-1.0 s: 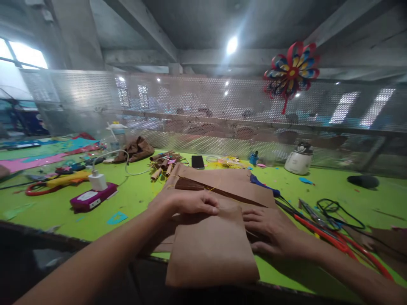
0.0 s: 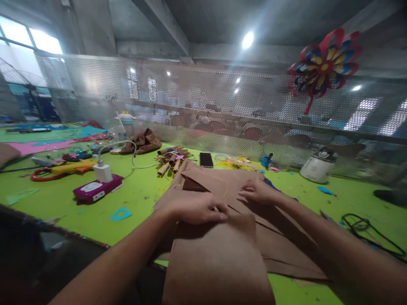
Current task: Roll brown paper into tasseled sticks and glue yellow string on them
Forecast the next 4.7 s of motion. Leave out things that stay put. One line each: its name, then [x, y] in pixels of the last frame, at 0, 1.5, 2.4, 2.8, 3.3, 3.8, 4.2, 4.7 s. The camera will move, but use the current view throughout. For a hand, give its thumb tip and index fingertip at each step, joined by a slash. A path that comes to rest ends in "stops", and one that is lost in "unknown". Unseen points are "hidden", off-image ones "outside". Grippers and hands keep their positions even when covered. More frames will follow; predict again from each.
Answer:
folded brown paper sheets: [218, 261] [227, 193] [244, 240] [242, 239] [241, 236] [244, 238] [249, 238] [250, 235]
left hand: [227, 220]/[228, 223] [226, 171]/[221, 174] [242, 212]/[240, 213] [240, 212]/[241, 208] [227, 208]/[228, 211] [234, 227]/[235, 229] [234, 230]/[232, 230] [244, 226]/[239, 219]
right hand: [240, 192]/[244, 193] [266, 200]/[259, 198] [255, 220]/[243, 218] [252, 222]/[237, 219] [254, 229]/[240, 226] [258, 225]/[246, 222] [245, 293]/[233, 245] outside/[235, 254]

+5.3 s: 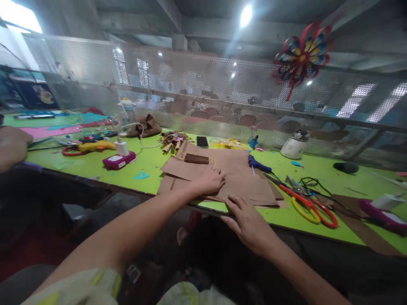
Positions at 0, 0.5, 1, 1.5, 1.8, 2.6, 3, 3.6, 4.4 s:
left hand: [225, 181]/[223, 178] [230, 211]/[229, 207] [224, 220]/[223, 205] [207, 214]/[207, 203] [204, 206]/[206, 204] [221, 186]/[211, 186] [225, 182]/[226, 181] [228, 180]/[226, 171] [226, 175]/[225, 169]
right hand: [224, 217]/[222, 200] [226, 222]/[223, 205] [236, 224]/[236, 202] [244, 219]/[246, 201] [244, 219]/[246, 200] [247, 216]/[245, 196] [254, 209]/[250, 196] [287, 189]/[293, 190] unknown

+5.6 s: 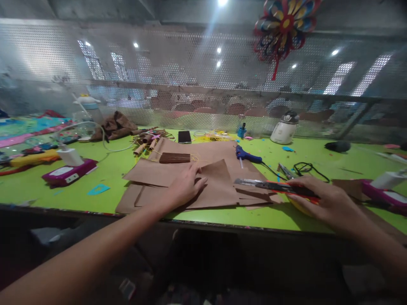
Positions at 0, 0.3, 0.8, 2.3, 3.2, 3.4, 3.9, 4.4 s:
orange and black utility knife: [273, 186] [268, 180] [260, 174] [277, 200] [274, 200] [275, 200] [267, 197] [263, 205]
left hand: [205, 179]/[202, 177] [205, 180]/[203, 177] [205, 180]/[203, 177] [207, 181]/[204, 177] [206, 182]/[204, 176] [206, 181]/[204, 176] [210, 185]/[209, 180] [211, 186]/[212, 180]
right hand: [292, 195]/[287, 185] [286, 189]/[282, 181] [278, 183]/[272, 174] [301, 214]/[294, 201] [299, 212]/[292, 201] [299, 213]/[291, 202] [279, 202]/[274, 195] [271, 209]/[263, 201]

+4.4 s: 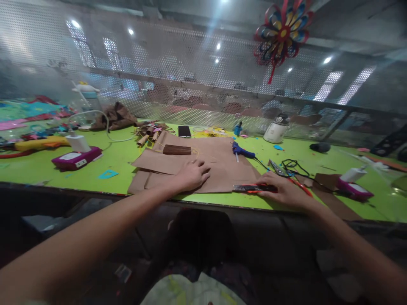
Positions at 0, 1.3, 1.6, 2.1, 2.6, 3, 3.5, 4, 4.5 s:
orange and black utility knife: [254, 188] [252, 194] [253, 196] [252, 196] [250, 194] [247, 196] [244, 198] [238, 198] [233, 196]
right hand: [260, 192]/[254, 187] [262, 199]/[250, 192] [266, 201]/[254, 193] [263, 204]/[249, 194] [255, 200]/[244, 191] [256, 202]/[244, 193] [255, 204]/[243, 196] [247, 205]/[236, 196] [238, 201]/[229, 194]

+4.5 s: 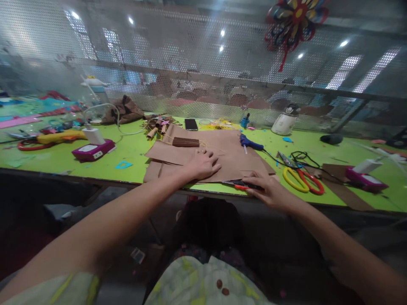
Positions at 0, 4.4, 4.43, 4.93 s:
orange and black utility knife: [243, 185] [284, 156] [284, 156] [274, 141]
left hand: [221, 166]/[217, 162] [212, 166]/[208, 162] [213, 167]/[209, 161] [214, 165]/[211, 153]
right hand: [248, 189]/[239, 183] [286, 162]/[286, 158] [286, 161]/[286, 157] [275, 143]/[278, 139]

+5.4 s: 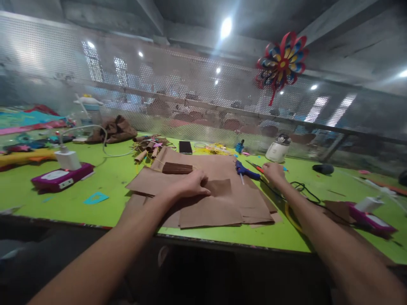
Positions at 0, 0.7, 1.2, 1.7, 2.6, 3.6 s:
folded brown paper sheets: [211, 204] [220, 194] [223, 182] [217, 183] [209, 166] [217, 173]
left hand: [210, 194]/[204, 188] [206, 161]/[204, 163] [209, 170]/[205, 179] [205, 172]/[205, 168] [195, 164]/[197, 162] [207, 168]/[204, 151]

